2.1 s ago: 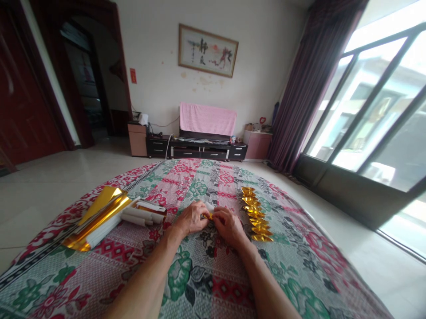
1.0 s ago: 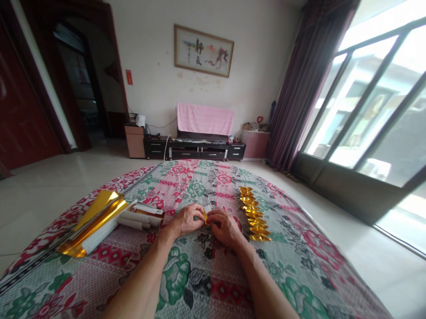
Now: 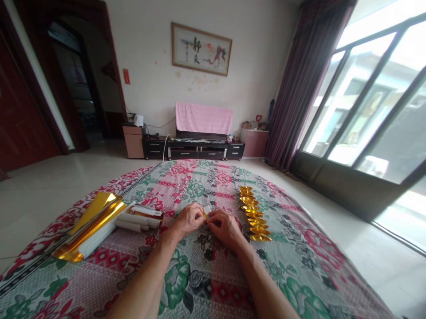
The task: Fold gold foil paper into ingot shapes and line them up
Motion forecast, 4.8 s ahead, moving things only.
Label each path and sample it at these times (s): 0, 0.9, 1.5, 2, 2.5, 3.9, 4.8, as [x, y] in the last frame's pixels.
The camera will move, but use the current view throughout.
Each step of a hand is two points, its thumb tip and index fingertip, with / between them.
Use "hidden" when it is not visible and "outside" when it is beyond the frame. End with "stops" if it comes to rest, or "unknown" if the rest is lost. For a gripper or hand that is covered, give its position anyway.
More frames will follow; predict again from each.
left hand: [203, 217]/[202, 222] [202, 217]/[202, 222] [202, 217]/[202, 222] [200, 217]/[203, 218] [196, 214]/[203, 217] [199, 217]/[205, 204] [199, 217]/[205, 206]

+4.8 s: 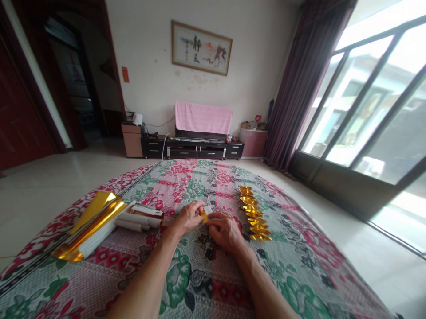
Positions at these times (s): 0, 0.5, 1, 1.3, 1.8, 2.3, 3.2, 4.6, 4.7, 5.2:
left hand: [199, 217]/[206, 205] [203, 214]/[205, 211] [205, 217]/[210, 212] [204, 214]/[208, 216] [205, 211]/[209, 213] [206, 214]/[209, 216] [206, 217]/[214, 209] [206, 215]/[212, 215] [206, 215]/[212, 215] [205, 215]/[213, 211]
right hand: [212, 226]/[203, 225] [212, 224]/[206, 215] [214, 224]/[210, 215] [215, 224]/[211, 217] [215, 224]/[209, 219] stops

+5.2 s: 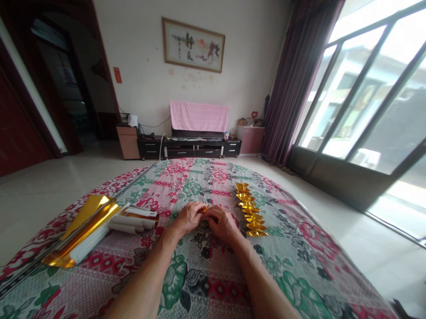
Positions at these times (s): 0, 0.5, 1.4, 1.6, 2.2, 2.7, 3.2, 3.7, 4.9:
left hand: [201, 214]/[209, 209] [201, 214]/[209, 209] [201, 214]/[207, 214] [201, 214]/[206, 213] [201, 213]/[207, 214] [200, 213]/[207, 214] [201, 213]/[206, 215] stops

